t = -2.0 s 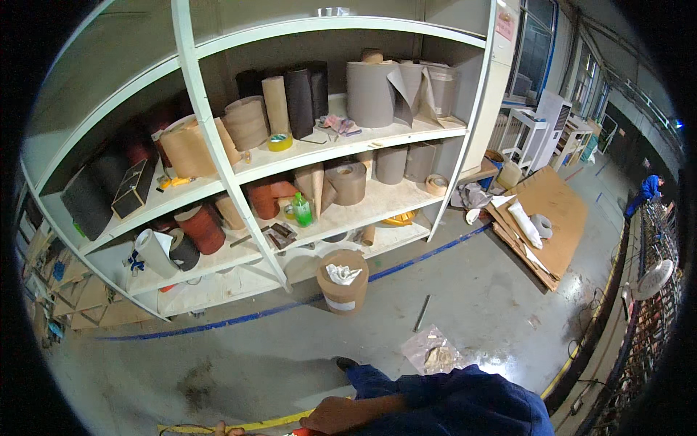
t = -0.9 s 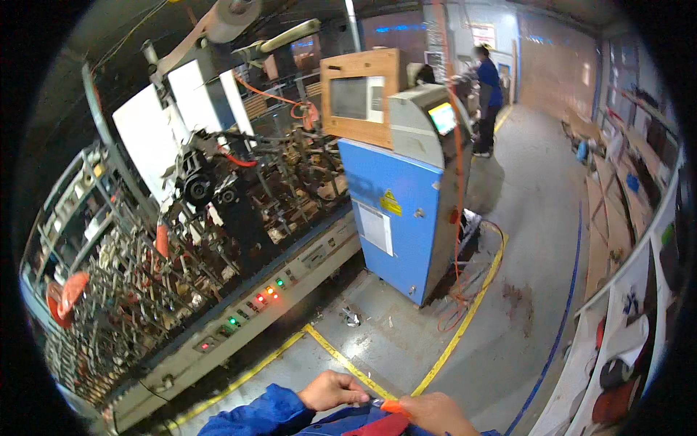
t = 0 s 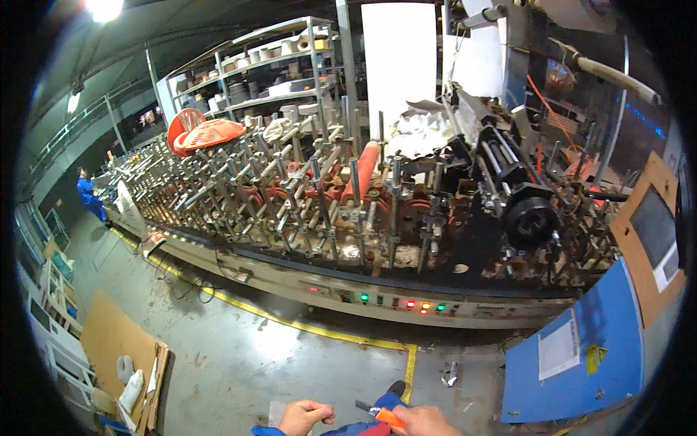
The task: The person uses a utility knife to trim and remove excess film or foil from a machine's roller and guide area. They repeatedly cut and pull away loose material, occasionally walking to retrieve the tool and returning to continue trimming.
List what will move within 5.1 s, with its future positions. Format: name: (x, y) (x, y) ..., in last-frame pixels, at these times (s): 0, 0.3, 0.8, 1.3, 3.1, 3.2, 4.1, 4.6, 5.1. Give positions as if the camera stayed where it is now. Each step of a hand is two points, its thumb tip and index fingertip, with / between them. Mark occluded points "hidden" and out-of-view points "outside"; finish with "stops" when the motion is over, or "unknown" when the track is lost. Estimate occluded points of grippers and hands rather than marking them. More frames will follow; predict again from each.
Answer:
orange utility knife: (387, 417) (382, 360) (375, 317) (369, 294) (477, 114) (478, 115) (484, 122) stops
left hand: (325, 408)/(330, 409) (323, 361)/(330, 365) (328, 312)/(328, 318) (327, 269)/(323, 278) (354, 187)/(359, 182) (353, 188)/(359, 183) (353, 183)/(359, 178) stops
right hand: (390, 423)/(394, 417) (384, 372)/(386, 362) (377, 316)/(376, 316) (368, 289)/(370, 293) (475, 120)/(478, 107) (477, 122)/(480, 108) (481, 127)/(488, 117) stops

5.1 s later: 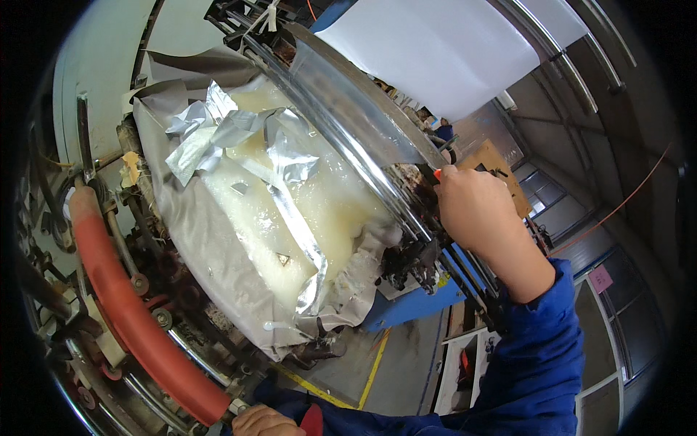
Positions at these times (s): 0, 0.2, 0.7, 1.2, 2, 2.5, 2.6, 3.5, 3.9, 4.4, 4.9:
orange utility knife: (439, 174) (438, 173) (454, 186) (482, 298) (405, 333) (417, 333) (417, 327) (413, 290) (417, 281) (403, 279) (411, 276)
left hand: outside/(301, 430) outside/(303, 430) outside/(297, 428) (296, 432)/(283, 424) (220, 393)/(222, 398) (189, 413)/(201, 421) (188, 411)/(199, 419) (132, 389)/(143, 390) (109, 384)/(121, 385) (104, 381)/(114, 380) (115, 366)/(127, 373)
right hand: (442, 192)/(455, 193) (440, 191)/(453, 192) (455, 208)/(467, 203) (474, 307)/(478, 289) (406, 326)/(395, 319) (419, 311)/(408, 319) (421, 303)/(410, 313) (418, 275)/(409, 287) (424, 262)/(411, 274) (405, 277)/(397, 277) (401, 272)/(417, 258)

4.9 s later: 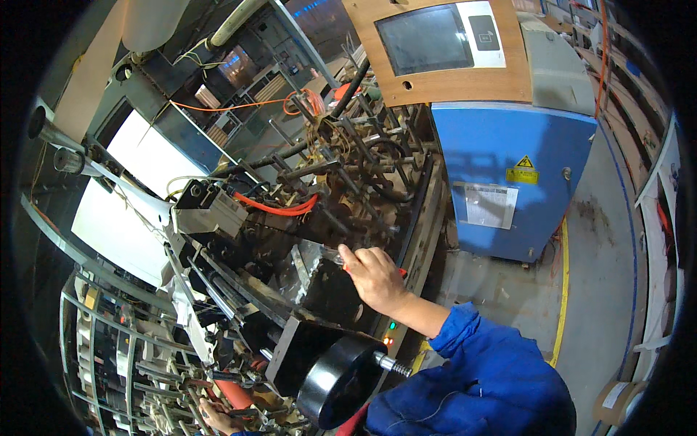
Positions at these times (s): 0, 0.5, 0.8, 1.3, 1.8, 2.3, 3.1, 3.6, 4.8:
orange utility knife: (368, 265) (440, 333) (403, 346) (370, 390) (379, 392) (300, 378) (279, 339) (278, 346) (301, 350)
left hand: (202, 392)/(212, 395) (214, 396)/(224, 403) (226, 397)/(232, 403) (237, 406)/(235, 409) (234, 410)/(230, 411) (226, 372)/(220, 364) (212, 363)/(205, 349) (211, 355)/(208, 341) (201, 349)/(206, 337)
right hand: (352, 270)/(343, 249) (435, 336)/(435, 329) (402, 353)/(402, 349) (364, 391)/(366, 384) (371, 391)/(374, 387) (297, 381)/(302, 380) (271, 342)/(275, 342) (273, 344)/(275, 345) (288, 342)/(285, 338)

